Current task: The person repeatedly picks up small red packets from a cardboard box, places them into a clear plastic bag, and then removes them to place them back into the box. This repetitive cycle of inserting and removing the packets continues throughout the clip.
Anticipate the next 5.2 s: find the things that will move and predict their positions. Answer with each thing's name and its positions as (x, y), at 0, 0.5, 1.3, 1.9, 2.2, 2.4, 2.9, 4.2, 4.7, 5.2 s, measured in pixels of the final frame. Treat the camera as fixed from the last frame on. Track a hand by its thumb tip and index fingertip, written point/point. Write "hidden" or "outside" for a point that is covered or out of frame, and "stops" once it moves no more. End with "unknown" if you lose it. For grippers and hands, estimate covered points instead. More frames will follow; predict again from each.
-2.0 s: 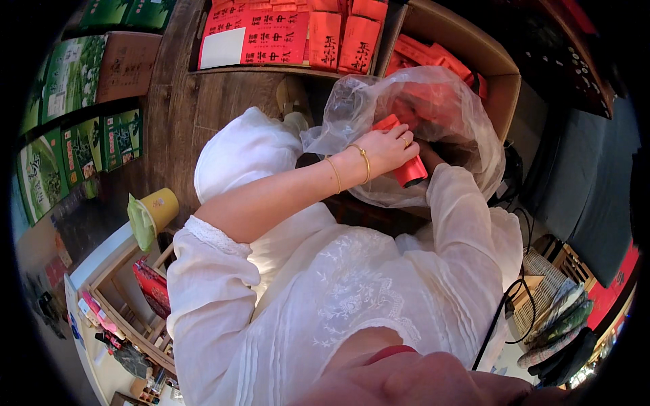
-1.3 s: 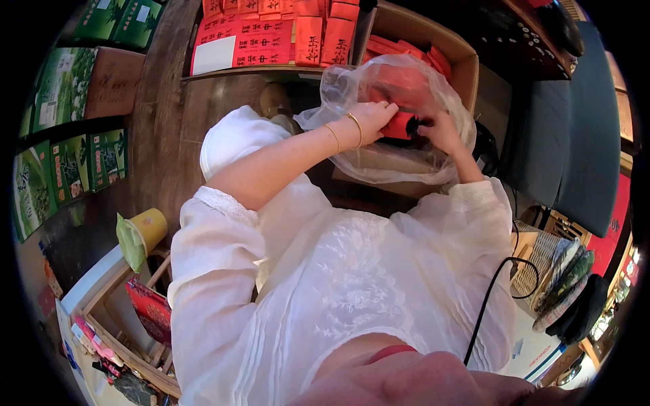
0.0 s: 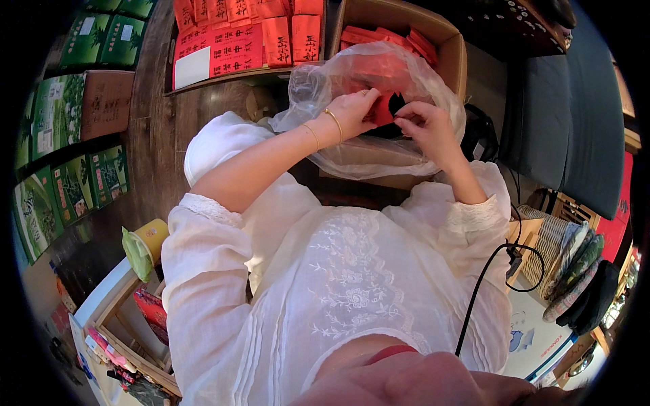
red tea packet with black characters: (382, 109) (380, 107) (386, 93) (382, 83) (302, 49) (260, 48) (274, 45) stops
left hand: (373, 123)/(376, 97) (372, 122)/(373, 94) (333, 68)/(316, 37) (288, 56)/(271, 38) (285, 48)/(273, 31) (283, 45)/(276, 28) (271, 33)/(271, 29) (245, 20)/(271, 12) (246, 24)/(267, 20) (256, 18)/(273, 14)
right hand: (399, 123)/(398, 114) (407, 108)/(408, 94) (407, 95)/(411, 90) (414, 92)/(420, 86) (348, 49)/(353, 37) (300, 37)/(298, 27) (285, 38)/(278, 19) (318, 32)/(314, 15) (307, 29)/(306, 13) (298, 36)/(289, 14)

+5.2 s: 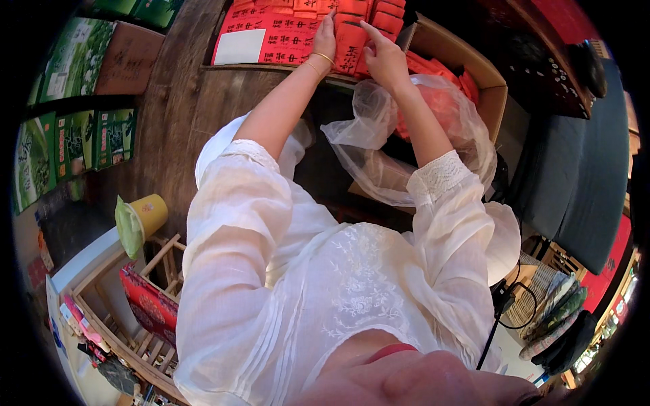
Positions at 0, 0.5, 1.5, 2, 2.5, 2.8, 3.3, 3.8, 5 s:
red tea packet with black characters: hidden hidden hidden hidden (476, 133) (467, 138) (458, 139) (454, 160) (416, 131)
left hand: (323, 15)/(338, 15) (326, 14)/(342, 11) (421, 159)/(425, 144) (406, 169)/(407, 153) (450, 152)/(462, 108) (449, 164)/(452, 123) (448, 151)/(438, 126) (434, 168)/(446, 145) (402, 147)/(410, 121)
right hand: (366, 47)/(363, 22) (383, 50)/(382, 24) (471, 90)/(476, 82) (469, 78)/(475, 75) (499, 135)/(499, 133) (506, 164)/(513, 140) (498, 171)/(493, 159) (469, 192)/(457, 169) (391, 155)/(391, 146)

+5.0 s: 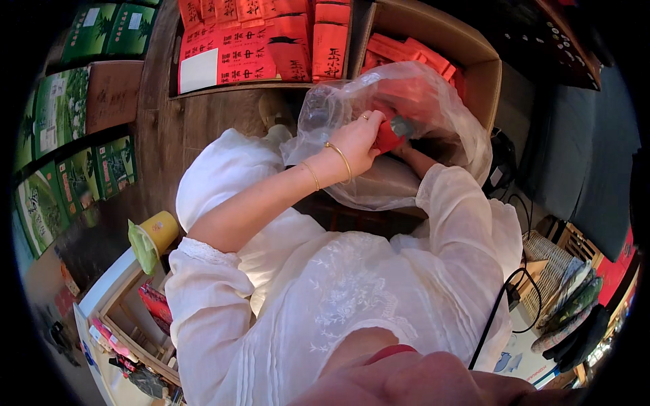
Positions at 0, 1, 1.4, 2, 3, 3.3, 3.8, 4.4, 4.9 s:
red tea packet with black characters: (389, 130) (395, 132) (392, 133) (398, 136) (401, 135) stops
handful of dark tea leaves: hidden hidden hidden (433, 145) (429, 143) (423, 144) (419, 128) (421, 137) (420, 134)
left hand: (376, 151)/(380, 120) (379, 150)/(384, 119) (378, 149)/(383, 120) (380, 146)/(393, 121) (385, 149)/(395, 120) (386, 150)/(396, 121) stops
right hand: (385, 146)/(384, 136) (380, 141)/(377, 131) (399, 147)/(400, 132) (429, 155)/(432, 132) (444, 155)/(429, 133) (444, 155)/(429, 129) (438, 156)/(436, 146) (434, 151)/(434, 137) (430, 155)/(434, 149)

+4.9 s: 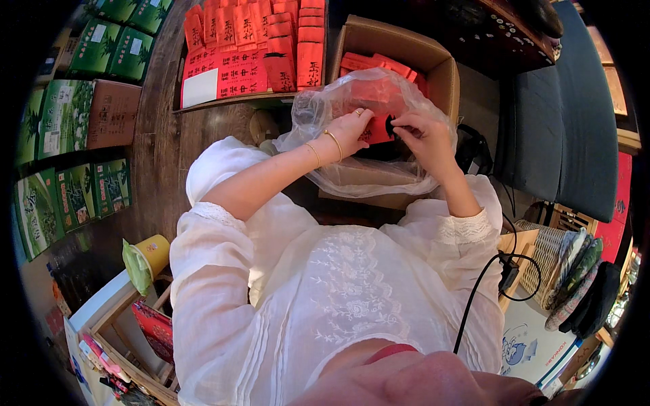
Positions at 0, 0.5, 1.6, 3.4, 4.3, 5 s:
handful of dark tea leaves: (390, 125) (391, 118) (393, 109) hidden hidden hidden
left hand: (366, 145)/(371, 117) (373, 144)/(373, 115) (374, 140)/(373, 105) outside unknown
right hand: (397, 131)/(399, 125) (395, 133)/(397, 125) (411, 117)/(404, 111) (277, 271)/(275, 249) outside outside

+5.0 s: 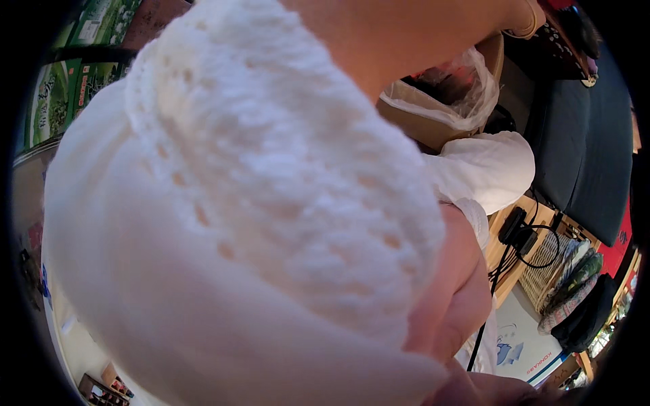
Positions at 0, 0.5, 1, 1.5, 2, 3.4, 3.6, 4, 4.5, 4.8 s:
red tea packet with black characters: hidden hidden hidden hidden hidden (477, 38) (449, 47) (452, 41) (448, 69) (433, 62)
right hand: (376, 370)/(320, 377) (388, 343)/(320, 357) (411, 166)/(358, 206) (339, 85)/(346, 112) (436, 47)/(421, 45) (491, 50)/(484, 41) (453, 61)/(445, 52) (484, 59)/(482, 40) (466, 92)/(451, 72) (474, 71)/(466, 61)

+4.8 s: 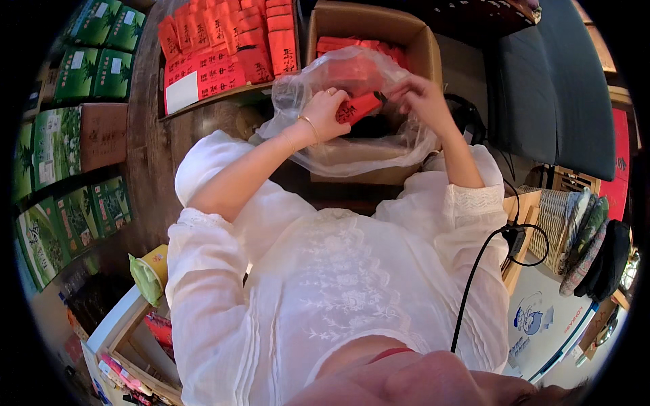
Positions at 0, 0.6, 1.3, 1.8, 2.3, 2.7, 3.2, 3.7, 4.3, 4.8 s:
red tea packet with black characters: (359, 108) (349, 105) (345, 101) (346, 103) (352, 93) (353, 102) (356, 111) stops
handful of dark tea leaves: hidden hidden hidden hidden hidden (389, 104) (379, 106) (377, 106) (371, 106) (365, 104)
left hand: (346, 123)/(346, 101) (340, 122)/(339, 97) (339, 118)/(335, 91) (339, 119)/(336, 93) (349, 109)/(345, 84) (344, 116)/(345, 94) (342, 125)/(346, 100) stops
right hand: (406, 98)/(394, 90) (375, 134)/(369, 133) (348, 131)/(342, 126) (346, 131)/(341, 125) (368, 137)/(368, 126) (381, 104)/(379, 97) (376, 106)/(372, 97) (385, 104)/(373, 95) (385, 107)/(370, 91) (392, 99)/(385, 95)

